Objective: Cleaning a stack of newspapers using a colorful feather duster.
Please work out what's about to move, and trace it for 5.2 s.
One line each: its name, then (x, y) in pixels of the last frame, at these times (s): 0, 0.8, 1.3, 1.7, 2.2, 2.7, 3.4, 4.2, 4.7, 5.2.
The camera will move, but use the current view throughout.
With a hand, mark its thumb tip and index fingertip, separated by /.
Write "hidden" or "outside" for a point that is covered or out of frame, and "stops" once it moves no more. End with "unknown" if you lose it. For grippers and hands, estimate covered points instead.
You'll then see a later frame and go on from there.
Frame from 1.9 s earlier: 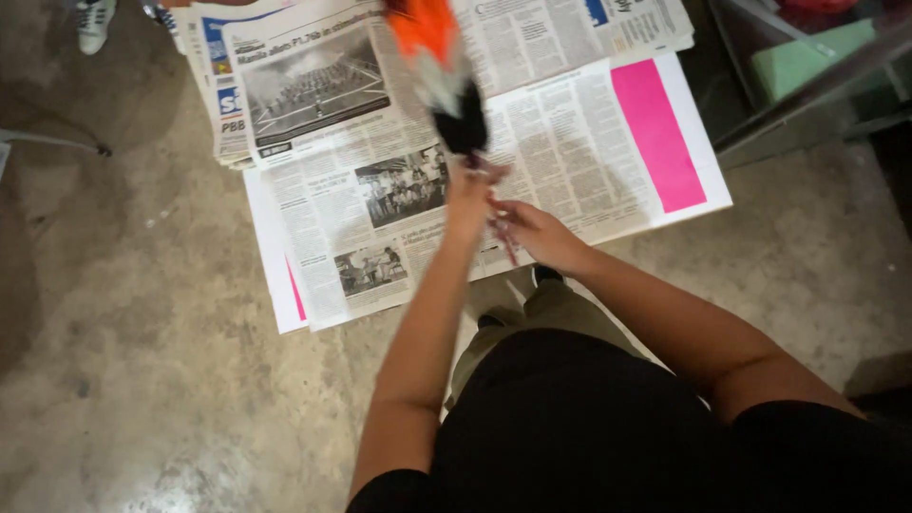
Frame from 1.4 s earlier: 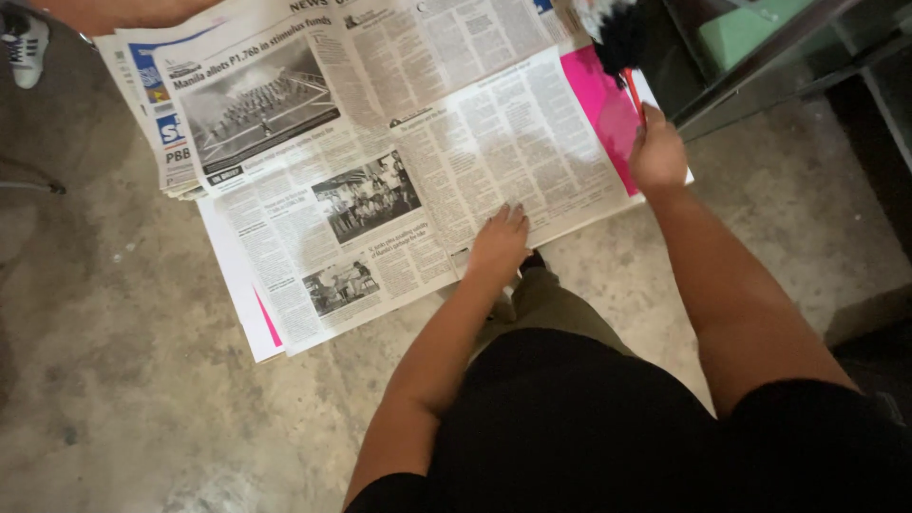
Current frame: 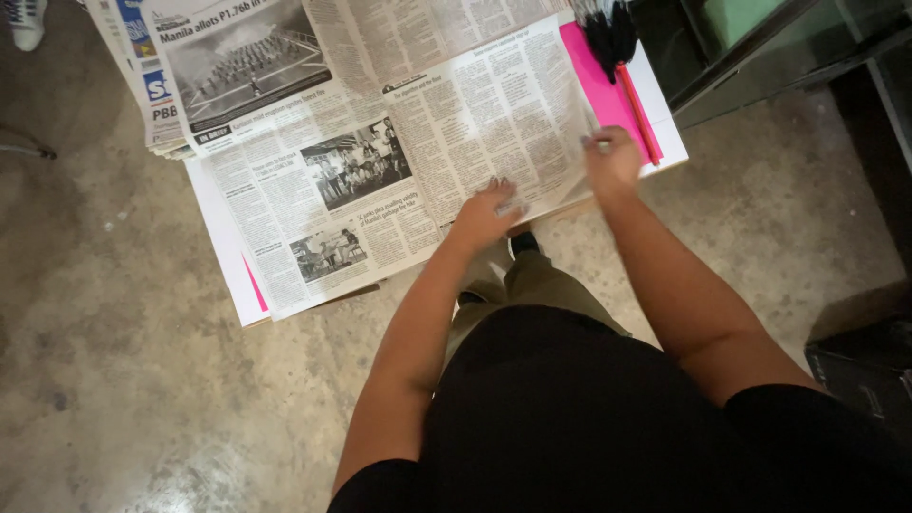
colorful feather duster: (610, 34) (610, 34) (610, 34) (610, 34) (610, 34) (610, 34) (462, 178) (524, 178) (418, 55) (503, 17)
open newspaper: (389, 125) (403, 149) (409, 154) (401, 142) (390, 133) (381, 133) stops
left hand: (520, 205)/(512, 183) (232, 201)/(229, 198) (233, 234)/(228, 241) (381, 141)/(371, 108) (381, 106)/(361, 76) (425, 162)/(399, 124) (459, 247)/(434, 211) stops
right hand: (582, 145)/(589, 140) (488, 226)/(476, 194) (482, 225)/(475, 190) (443, 229)/(436, 186) (418, 276)/(405, 226) (538, 142)/(551, 115) (532, 255)/(526, 253) (582, 253)/(584, 249) (467, 148)/(472, 128) (529, 121)/(538, 83)

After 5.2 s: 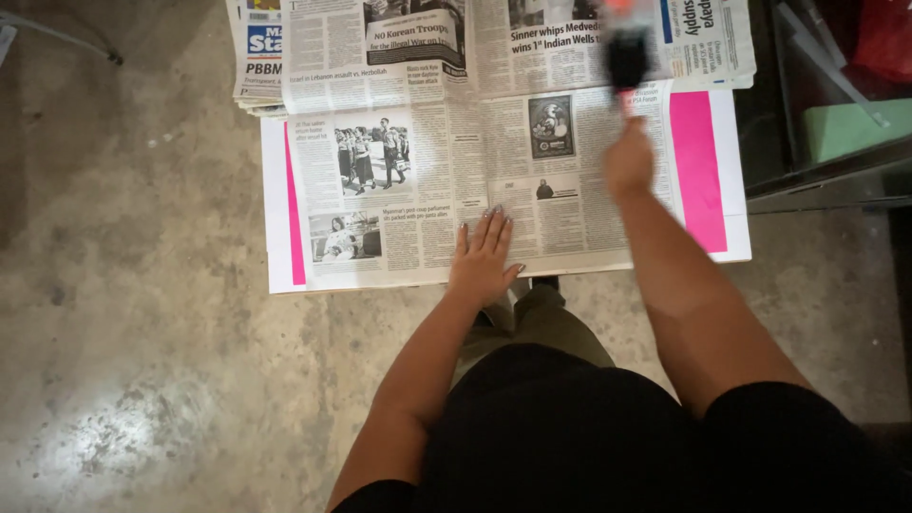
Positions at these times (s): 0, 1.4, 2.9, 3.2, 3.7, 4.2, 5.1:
colorful feather duster: (624, 46) (449, 227) (394, 84) (306, 76) (282, 85) (291, 98) (586, 96)
left hand: (520, 267)/(506, 220) (430, 297)/(425, 300) (380, 158)/(369, 146) (324, 160)/(305, 136) (300, 160)/(288, 149) (304, 167)/(283, 149) (567, 216)/(567, 195)
right hand: (620, 154)/(641, 119) (493, 270)/(479, 240) (493, 280)/(479, 246) (493, 279)/(479, 244) (494, 279)/(479, 245) (495, 279)/(480, 244) (596, 202)/(587, 198)

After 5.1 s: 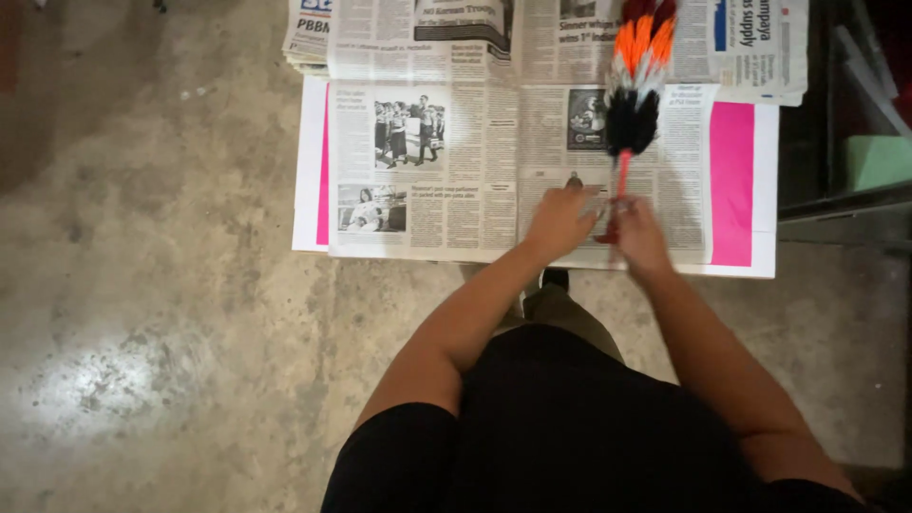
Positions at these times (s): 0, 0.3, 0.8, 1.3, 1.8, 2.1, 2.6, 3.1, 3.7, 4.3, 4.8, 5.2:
colorful feather duster: (634, 97) (775, 53) (748, 95) (746, 110) stops
open newspaper: (519, 114) (519, 114) (519, 114) (522, 124) (522, 122) (528, 127) (520, 132) (517, 136) (511, 148) (508, 140) (518, 148) (518, 148)
left hand: (595, 215)/(599, 194) (581, 273)/(591, 224) (573, 271)/(585, 234) (575, 273)/(586, 234) (575, 270)/(585, 234) (599, 297)/(594, 207) (513, 253)/(477, 176) (361, 119)/(355, 133) (335, 144)/(326, 150) (512, 129)/(506, 86) (525, 150)/(519, 105) (540, 277)/(540, 229)
right hand: (626, 206)/(617, 201) (747, 172)/(749, 162) (706, 207)/(726, 202) (710, 212)/(721, 203) (712, 202)/(722, 202) (670, 156)/(676, 149) (527, 150)/(532, 142) (495, 159)/(490, 140) (513, 168)/(516, 128) (504, 225)/(501, 186) (500, 242)/(502, 195) (694, 173)/(719, 153)

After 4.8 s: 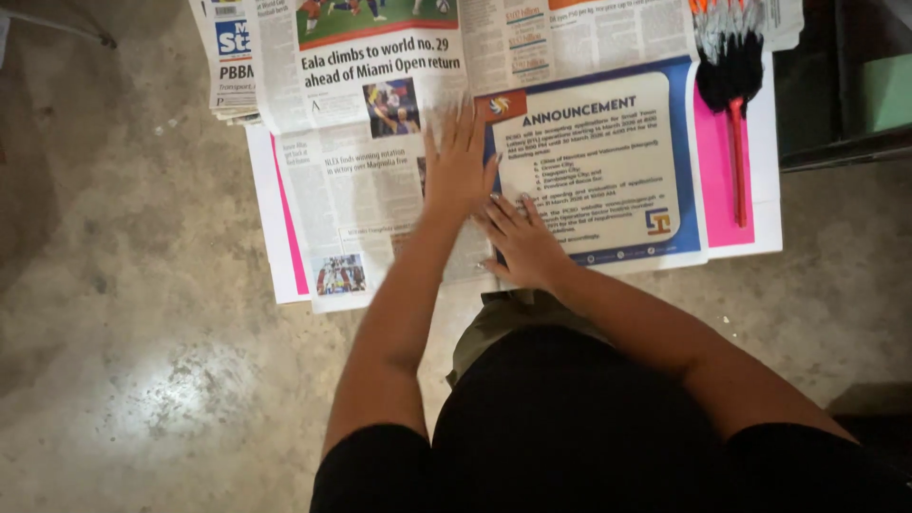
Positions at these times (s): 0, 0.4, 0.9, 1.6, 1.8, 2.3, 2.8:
colorful feather duster: (730, 60) (730, 60) (751, 86) (575, 205) (693, 195) (590, 221) (549, 226)
left hand: (494, 159)/(477, 111) (535, 287)/(526, 241) (542, 292)/(530, 244) (541, 290)/(526, 243) (535, 286)/(527, 242) stops
right hand: (486, 263)/(478, 213) (689, 141)/(716, 117) (742, 187)/(739, 189) (618, 312)/(610, 298) (692, 297)/(691, 287) (646, 318)/(641, 307) (621, 317)/(615, 301)

